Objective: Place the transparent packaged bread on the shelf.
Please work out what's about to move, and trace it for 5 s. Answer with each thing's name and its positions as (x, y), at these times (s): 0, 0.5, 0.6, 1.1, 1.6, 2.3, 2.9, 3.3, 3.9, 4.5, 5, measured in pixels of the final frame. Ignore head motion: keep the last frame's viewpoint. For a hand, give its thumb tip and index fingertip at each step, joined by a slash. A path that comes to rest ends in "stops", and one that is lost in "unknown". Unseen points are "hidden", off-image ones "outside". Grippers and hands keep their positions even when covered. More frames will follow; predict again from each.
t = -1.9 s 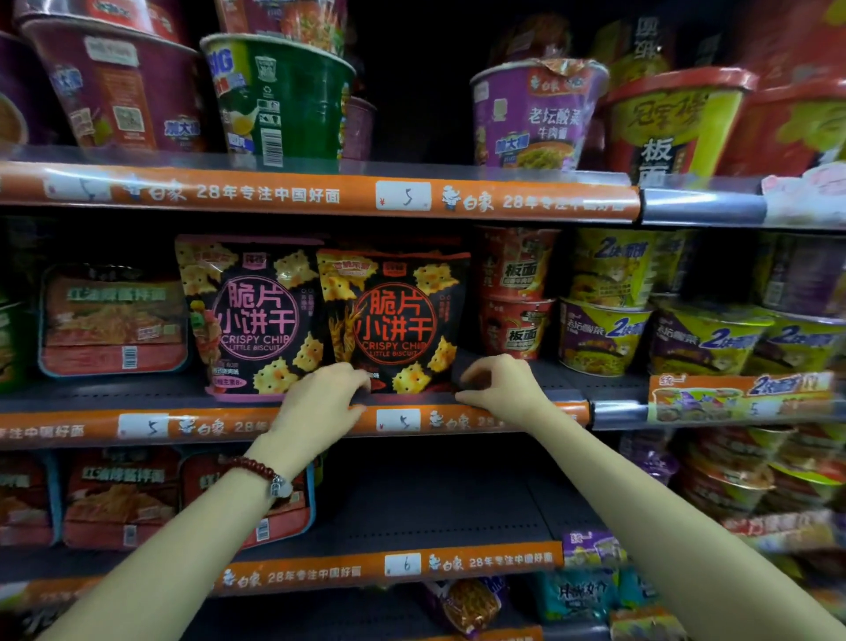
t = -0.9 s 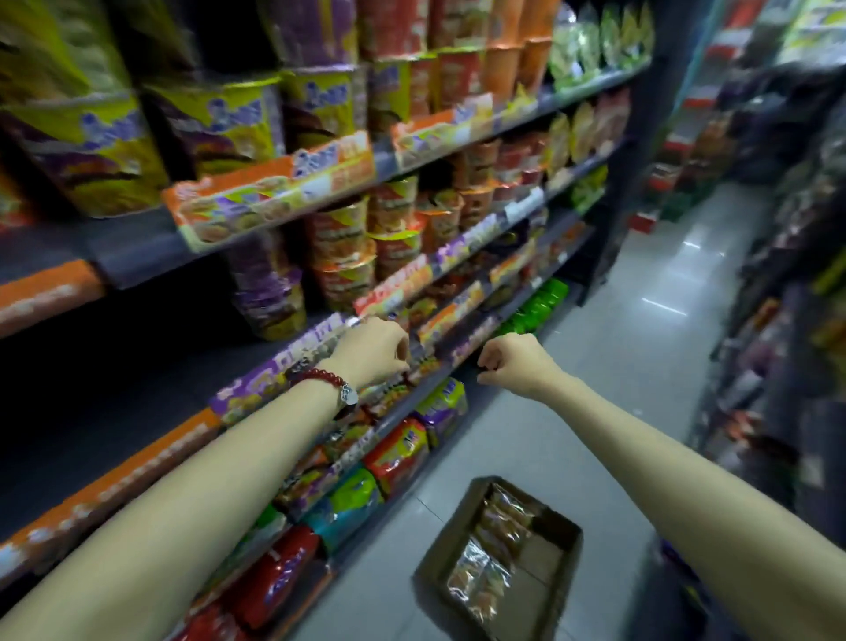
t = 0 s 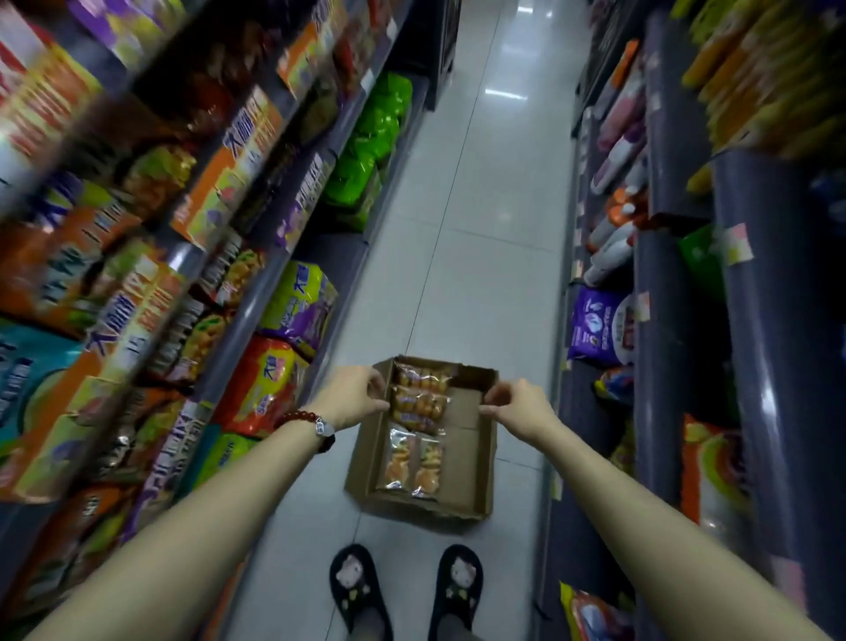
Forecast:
transparent narrow bread pack: (398, 460) (398, 460) (398, 460) (403, 457) (414, 460) (392, 411) (139, 341) outside hidden hidden hidden
transparent narrow bread pack: (428, 467) (428, 467) (428, 467) (431, 462) (438, 460) (439, 410) (258, 296) outside hidden outside outside
left hand: (391, 403)/(383, 392) (416, 451)/(408, 440) (417, 452)/(407, 442) (411, 456)/(397, 454) (421, 458)/(411, 452) (400, 405)/(383, 396) (117, 336)/(105, 307) outside unknown
right hand: (479, 409)/(485, 405) (447, 457)/(451, 458) (446, 461)/(449, 460) (427, 463)/(439, 459) (438, 458)/(449, 455) (443, 401)/(450, 398) (253, 269)/(267, 281) outside unknown

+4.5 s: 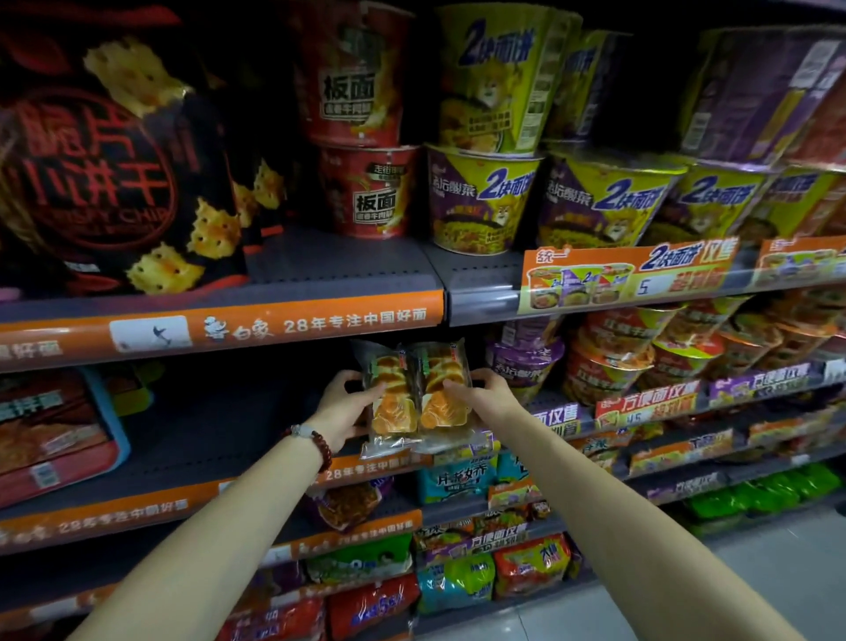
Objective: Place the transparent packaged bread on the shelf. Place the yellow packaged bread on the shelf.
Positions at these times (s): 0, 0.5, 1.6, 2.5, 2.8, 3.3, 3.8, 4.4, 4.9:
transparent narrow bread pack: (443, 389) (449, 401) (444, 381) (469, 397) stops
left hand: (388, 386)/(371, 378) (399, 433)/(369, 390) (408, 435)/(374, 377) (480, 455)/(483, 445) (606, 516)/(603, 511) outside outside outside outside
right hand: (443, 382)/(460, 380) (443, 410)/(458, 379) (435, 424)/(453, 376) (527, 472)/(526, 451) (647, 557)/(649, 552) outside outside outside outside

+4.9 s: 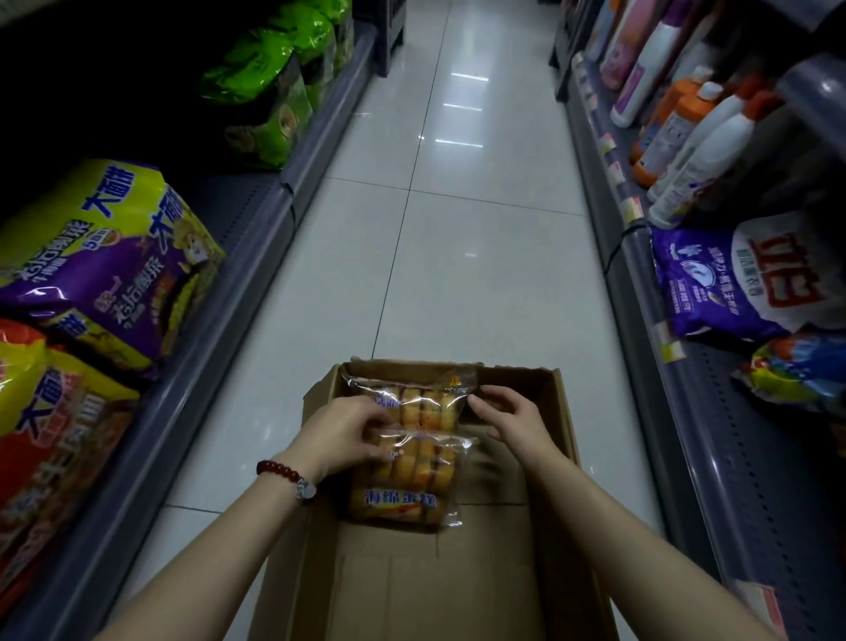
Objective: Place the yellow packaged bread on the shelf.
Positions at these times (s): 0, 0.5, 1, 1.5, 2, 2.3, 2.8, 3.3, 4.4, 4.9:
yellow sponge cake pack: (407, 476) (408, 491) (424, 458) hidden hidden hidden hidden hidden hidden hidden
yellow sponge cake pack: (416, 406) (411, 423) (464, 391) hidden hidden hidden hidden hidden hidden hidden
left hand: (397, 452)/(395, 417) (389, 458)/(394, 447) (390, 418)/(392, 416) unknown
right hand: (470, 401)/(477, 388) (454, 412)/(456, 409) (506, 371)/(502, 369) outside unknown

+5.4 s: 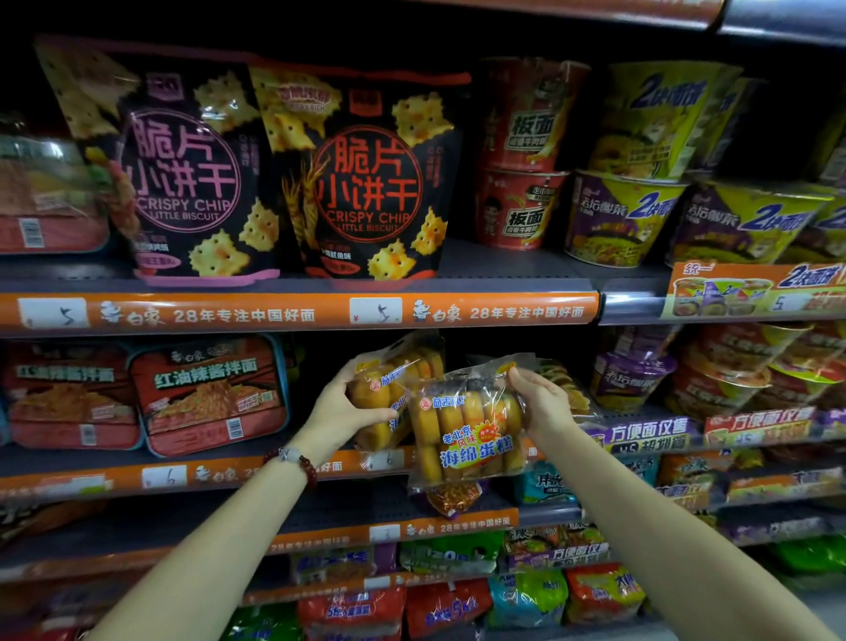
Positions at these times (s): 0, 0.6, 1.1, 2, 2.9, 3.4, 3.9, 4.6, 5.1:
yellow sponge cake pack: (391, 390) (374, 397) (363, 395) (351, 393) stops
yellow sponge cake pack: (468, 426) (469, 428) (461, 419) (439, 418) (387, 423) (447, 403) (447, 407) (426, 394) (373, 378)
left hand: (397, 414)/(380, 361) (361, 384)/(353, 369) (368, 416)/(335, 367) (333, 429)/(324, 386) (313, 464)/(320, 438) stops
right hand: (504, 375)/(505, 374) (508, 377)/(505, 378) (502, 367)/(500, 369) (479, 366)/(476, 368) (423, 361)/(419, 357) (498, 349)/(494, 348) (466, 361)/(495, 353) (440, 398)/(458, 371) (383, 348)/(406, 341)

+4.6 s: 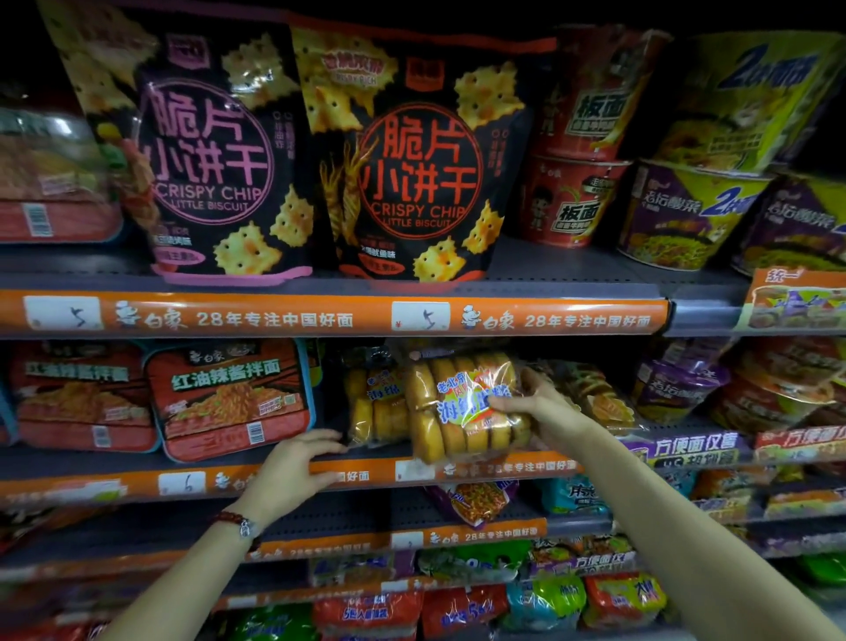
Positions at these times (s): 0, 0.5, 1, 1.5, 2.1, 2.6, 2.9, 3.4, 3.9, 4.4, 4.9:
yellow sponge cake pack: (378, 402) (378, 402) (378, 402) (382, 437) (386, 440) (441, 432) (462, 438) stops
yellow sponge cake pack: (463, 403) (407, 384) (403, 393) (384, 392) (388, 392) (443, 386) (463, 392) (461, 387) (468, 392) stops
left hand: (340, 472)/(348, 445) (341, 472)/(349, 444) (360, 458)/(329, 399) (348, 427)/(333, 380) (352, 432)/(332, 387) (428, 421)/(398, 368) (448, 429)/(417, 372) (432, 433)/(417, 398) (440, 418)/(430, 398) (299, 302)/(268, 274) (215, 236)/(112, 127)
right hand: (481, 410)/(495, 377) (417, 352)/(438, 343) (418, 369)/(437, 364) (401, 403)/(417, 377) (412, 403)/(428, 378) (467, 396)/(481, 379) (489, 408)/(500, 389) (497, 404)/(511, 378) (540, 402)/(538, 390) (514, 277)/(531, 231) (447, 210)/(458, 194)

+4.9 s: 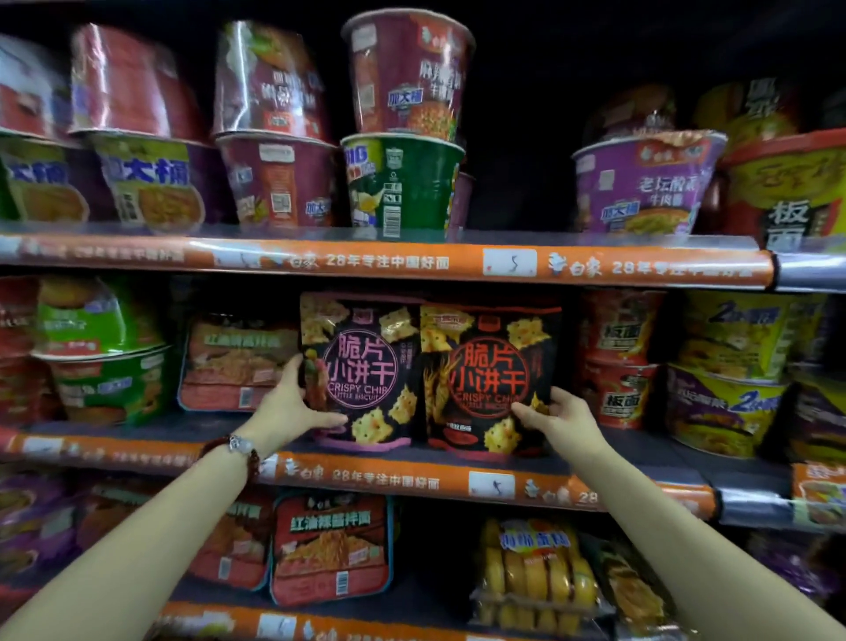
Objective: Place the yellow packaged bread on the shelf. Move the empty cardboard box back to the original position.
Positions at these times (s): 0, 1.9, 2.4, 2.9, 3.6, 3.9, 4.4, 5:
left hand: (359, 419)/(309, 350) (643, 508)/(612, 498) outside outside outside outside outside outside
right hand: (509, 404)/(517, 391) (717, 539)/(739, 533) outside outside unknown

